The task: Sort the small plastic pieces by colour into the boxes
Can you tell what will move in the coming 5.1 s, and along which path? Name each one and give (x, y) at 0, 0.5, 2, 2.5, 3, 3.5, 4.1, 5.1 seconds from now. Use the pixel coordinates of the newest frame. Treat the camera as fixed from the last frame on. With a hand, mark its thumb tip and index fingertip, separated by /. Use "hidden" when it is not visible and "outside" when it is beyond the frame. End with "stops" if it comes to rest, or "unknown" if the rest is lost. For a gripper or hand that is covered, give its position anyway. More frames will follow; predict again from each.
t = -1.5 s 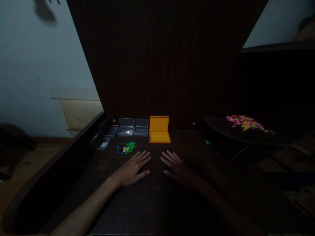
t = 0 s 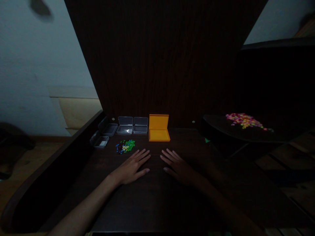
pile of small green, blue and white plastic pieces: (125, 147) (125, 147) (128, 146) (130, 148) (135, 154) (144, 161) (151, 166) (151, 166)
left hand: (149, 171)/(153, 156) (148, 171)/(152, 156) (136, 150)/(135, 138) (137, 149)/(138, 141) (142, 156)/(144, 146) (150, 165)/(154, 153) (157, 171)/(163, 158) (147, 157)/(153, 148)

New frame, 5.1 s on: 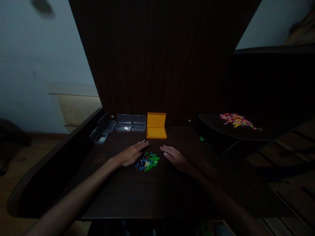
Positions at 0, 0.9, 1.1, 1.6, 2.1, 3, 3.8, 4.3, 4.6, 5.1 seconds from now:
left hand: (144, 153)/(150, 144) (145, 164)/(150, 148) (145, 164)/(150, 149) (145, 158)/(150, 150) (144, 155)/(150, 150) (143, 157)/(147, 156) (142, 156)/(147, 156) (143, 157)/(148, 156) (143, 158)/(147, 158) (141, 158)/(148, 152)
right hand: (164, 154)/(159, 150) (154, 167)/(147, 156) (154, 168)/(147, 156) (155, 167)/(147, 158) (155, 168)/(147, 160) (154, 170)/(147, 159) (154, 169)/(148, 157) (153, 168)/(148, 155) (154, 168)/(148, 158) (151, 168)/(146, 152)

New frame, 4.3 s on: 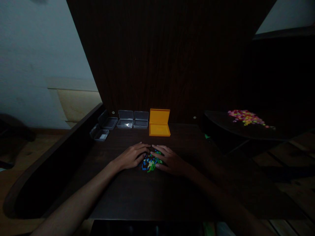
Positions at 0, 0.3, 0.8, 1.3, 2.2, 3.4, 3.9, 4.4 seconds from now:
left hand: (145, 155)/(151, 154) (146, 157)/(150, 156) (144, 156)/(151, 150) (143, 159)/(149, 155) (143, 155)/(148, 154) (151, 166)/(156, 153) (152, 166)/(156, 153) (151, 168)/(157, 154)
right hand: (156, 167)/(150, 153) (157, 167)/(151, 157) (154, 167)/(149, 151) (155, 164)/(152, 150) (156, 164)/(151, 155) (159, 161)/(155, 155) stops

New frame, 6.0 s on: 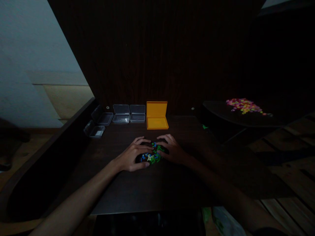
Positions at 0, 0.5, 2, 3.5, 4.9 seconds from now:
left hand: (149, 165)/(156, 154) (150, 163)/(156, 151) (151, 158)/(154, 138) (149, 160)/(153, 139) (151, 164)/(156, 142)
right hand: (158, 152)/(155, 145) (157, 153)/(154, 146) (157, 158)/(153, 149) (157, 158)/(154, 148) (158, 160)/(155, 152)

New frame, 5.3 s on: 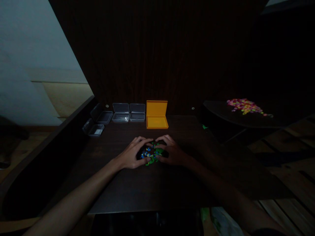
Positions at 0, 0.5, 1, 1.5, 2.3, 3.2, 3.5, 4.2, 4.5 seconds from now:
left hand: (149, 159)/(154, 141) (149, 157)/(153, 142) (149, 155)/(149, 136) (149, 156)/(151, 137) (146, 155)/(148, 135) (147, 168)/(154, 157) (149, 168)/(157, 154) (151, 170)/(158, 155) (151, 169)/(159, 154)
right hand: (157, 158)/(153, 149) (156, 155)/(156, 148) (155, 155)/(153, 143) (154, 154)/(151, 141) (155, 154)/(154, 143) (160, 164)/(154, 148) (161, 162)/(157, 150) (163, 160)/(161, 155) (163, 162)/(161, 157)

